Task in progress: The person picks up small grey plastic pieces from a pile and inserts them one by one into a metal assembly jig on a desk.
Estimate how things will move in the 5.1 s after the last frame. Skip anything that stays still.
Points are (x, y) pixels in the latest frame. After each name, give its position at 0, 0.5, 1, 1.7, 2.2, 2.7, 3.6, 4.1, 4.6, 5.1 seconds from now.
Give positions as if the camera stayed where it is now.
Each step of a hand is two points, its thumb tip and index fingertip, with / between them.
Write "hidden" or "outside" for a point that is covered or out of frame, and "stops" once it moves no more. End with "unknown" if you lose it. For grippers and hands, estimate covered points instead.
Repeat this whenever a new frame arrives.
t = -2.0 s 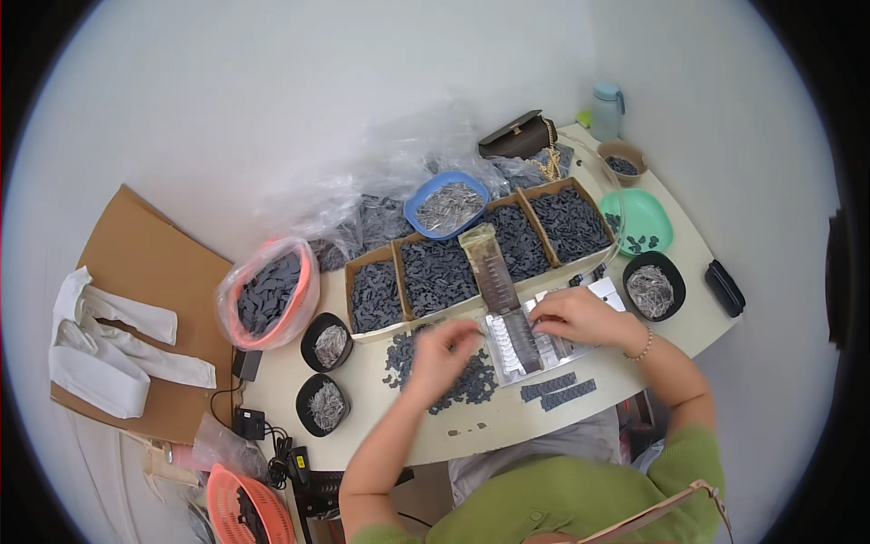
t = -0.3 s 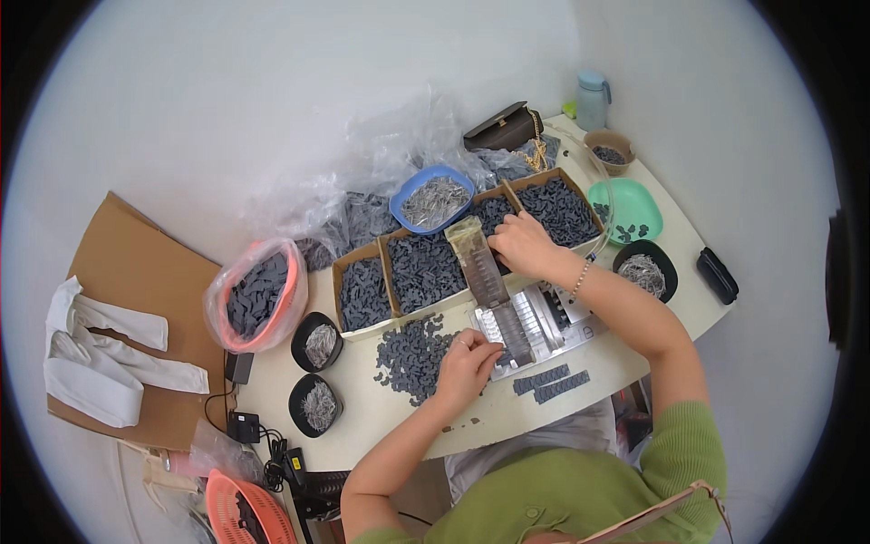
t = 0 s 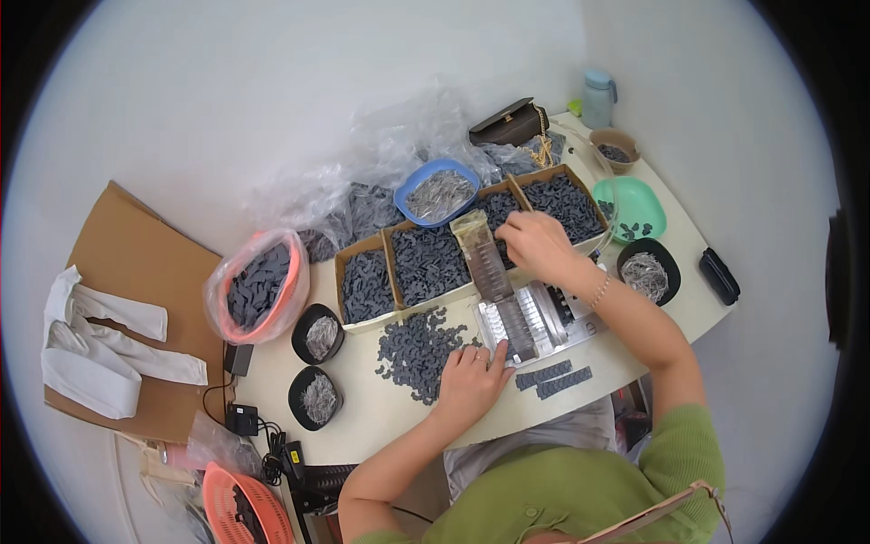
left hand: (505, 369)/(506, 344) (460, 330)/(460, 324) (501, 363)/(506, 338) (438, 334)/(434, 329) (441, 326)/(445, 317) (494, 334)/(490, 328) (439, 326)/(442, 318) (481, 327)/(477, 318) (486, 336)/(492, 311) (462, 349)/(466, 329)
right hand: (510, 248)/(507, 243) (522, 363)/(506, 352) (492, 318)/(482, 312) (505, 321)/(502, 312) (488, 356)/(477, 347) (508, 314)/(502, 310) (541, 286)/(540, 273) (625, 219)/(627, 211) (522, 306)/(524, 298) (507, 319)/(500, 310)

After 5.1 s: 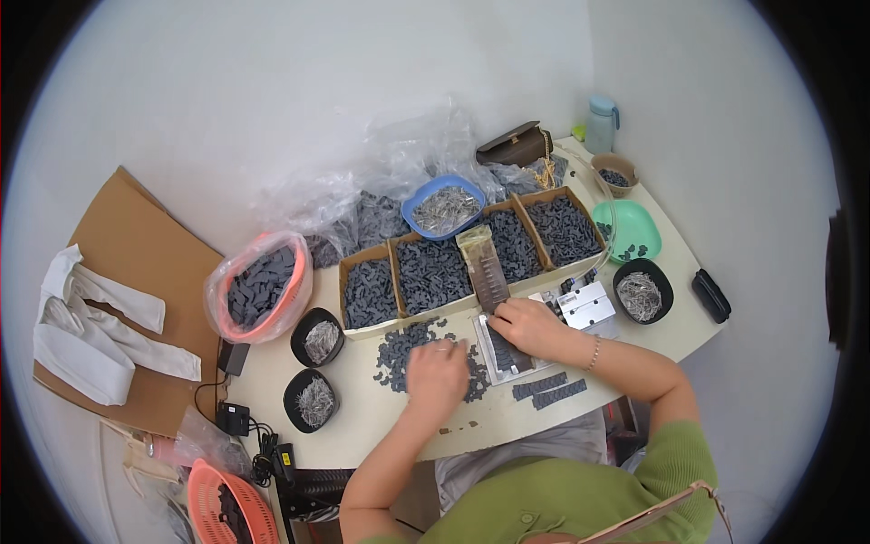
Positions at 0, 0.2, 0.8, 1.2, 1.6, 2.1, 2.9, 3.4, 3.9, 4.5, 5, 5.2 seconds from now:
left hand: (461, 359)/(465, 340) (374, 371)/(373, 359) (310, 398)/(304, 394) (306, 403)/(303, 398) (298, 407)/(296, 404) (459, 376)/(459, 364) (332, 336)/(328, 330) (317, 346)/(313, 344) (473, 360)/(470, 356) (510, 372)/(510, 354) (510, 365)/(496, 328) (511, 363)/(499, 327)
right hand: (505, 332)/(499, 323) (507, 339)/(497, 323) (618, 282)/(617, 273) (638, 288)/(637, 282) (551, 342)/(534, 333) (531, 362)/(522, 356) (538, 369)/(525, 358) (463, 219)/(461, 213) (459, 214)/(460, 211) (493, 275)/(495, 272) (514, 335)/(506, 323) (525, 334)/(511, 319)

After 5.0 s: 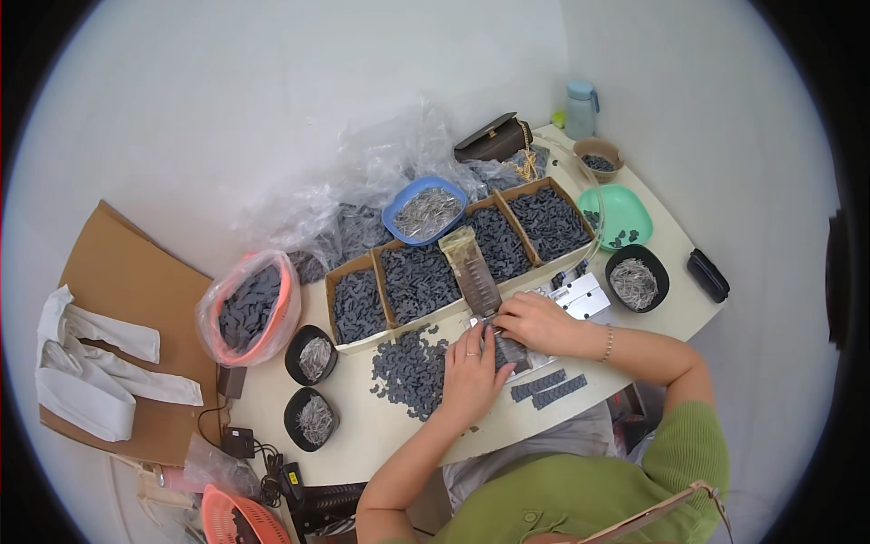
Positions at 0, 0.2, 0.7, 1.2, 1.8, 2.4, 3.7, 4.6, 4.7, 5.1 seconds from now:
left hand: (508, 365)/(490, 329) (509, 363)/(493, 328) (507, 363)/(491, 331) (508, 362)/(491, 327) (512, 370)/(500, 335) (502, 369)/(496, 342) (499, 365)/(492, 341) (501, 373)/(496, 349) (503, 373)/(498, 348) (477, 349)/(469, 325)
right hand: (509, 334)/(500, 323) (520, 333)/(504, 319) (517, 341)/(508, 318) (521, 341)/(509, 319) (517, 339)/(509, 323) (534, 362)/(519, 343) (511, 347)/(510, 336) (495, 314)/(497, 305) (487, 299)/(489, 290) (466, 252)/(463, 233)

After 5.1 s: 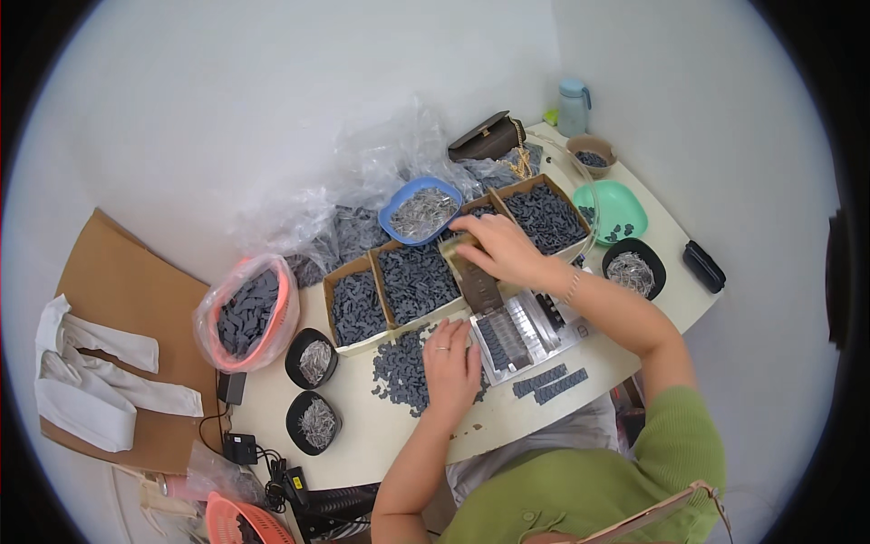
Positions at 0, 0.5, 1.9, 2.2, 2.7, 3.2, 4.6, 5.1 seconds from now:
hinged translucent jig lid: (472, 273) (502, 338) (470, 270) stops
left hand: (478, 348)/(469, 324) (455, 351)/(454, 334) (260, 284)/(253, 281) (363, 324)/(364, 318) (460, 351)/(465, 340) (506, 393)/(512, 373) (499, 385)/(507, 363) (441, 353)/(441, 343)
right hand: (465, 252)/(461, 233) (532, 396)/(518, 386) (536, 224)/(533, 218) (542, 220)/(537, 218) (537, 238)/(531, 233) (527, 294)/(522, 287) (507, 333)/(505, 328) (513, 372)/(502, 353)

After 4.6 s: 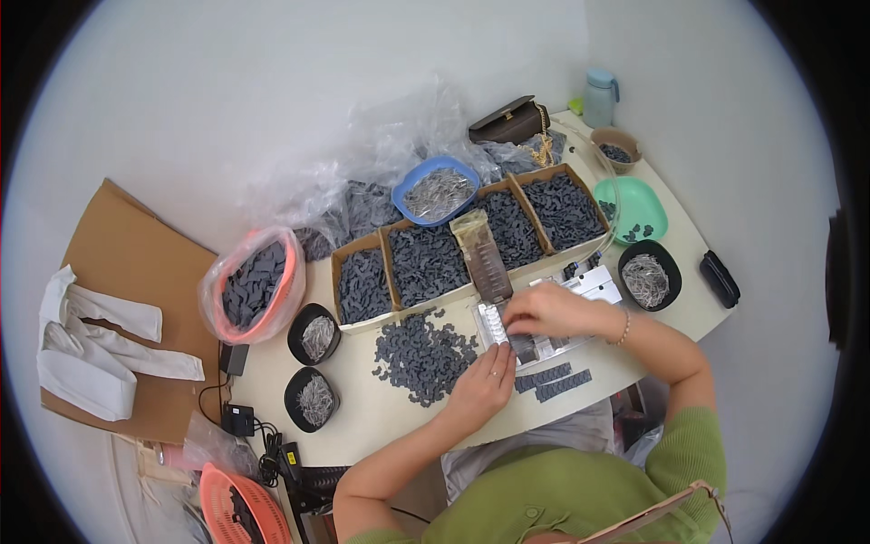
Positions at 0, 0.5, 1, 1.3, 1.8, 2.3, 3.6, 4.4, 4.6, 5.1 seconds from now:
left hand: (501, 376)/(511, 354) (445, 338)/(446, 327) (503, 344)/(507, 333) (504, 357)/(507, 331) (445, 356)/(452, 342) (465, 328)/(467, 321) (498, 337)/(495, 320) (438, 323)/(438, 318) (449, 320)/(450, 313) (494, 324)/(493, 315)
right hand: (514, 324)/(512, 318) (516, 364)/(506, 344) (498, 303)/(490, 295) (465, 322)/(451, 323) (475, 312)/(474, 306) (523, 347)/(503, 333) (568, 277)/(563, 264) (626, 237)/(627, 227) (629, 217)/(631, 208) (534, 302)/(525, 294)

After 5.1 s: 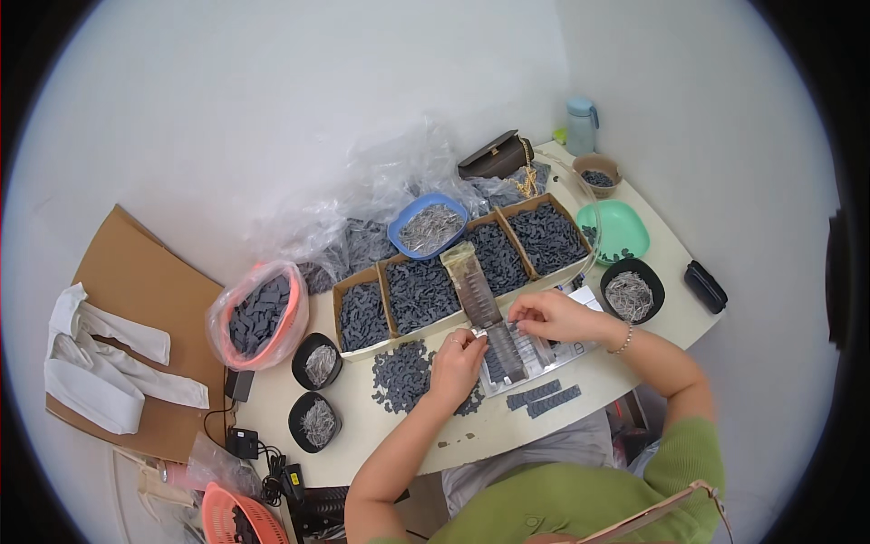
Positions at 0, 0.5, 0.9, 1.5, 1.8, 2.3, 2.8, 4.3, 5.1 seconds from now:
left hand: (486, 348)/(484, 340) (431, 373)/(426, 360) (317, 422)/(313, 421) (300, 415)/(298, 415) (430, 387)/(425, 383) (507, 376)/(504, 368) (504, 377)/(504, 363) (331, 368)/(328, 366) (430, 365)/(426, 362)
right hand: (521, 325)/(513, 318) (494, 347)/(486, 341) (544, 323)/(529, 309) (633, 290)/(636, 286) (558, 341)/(560, 334) (532, 373)/(521, 362) (540, 378)/(524, 357) (484, 268)/(486, 263) (438, 236)/(438, 234)

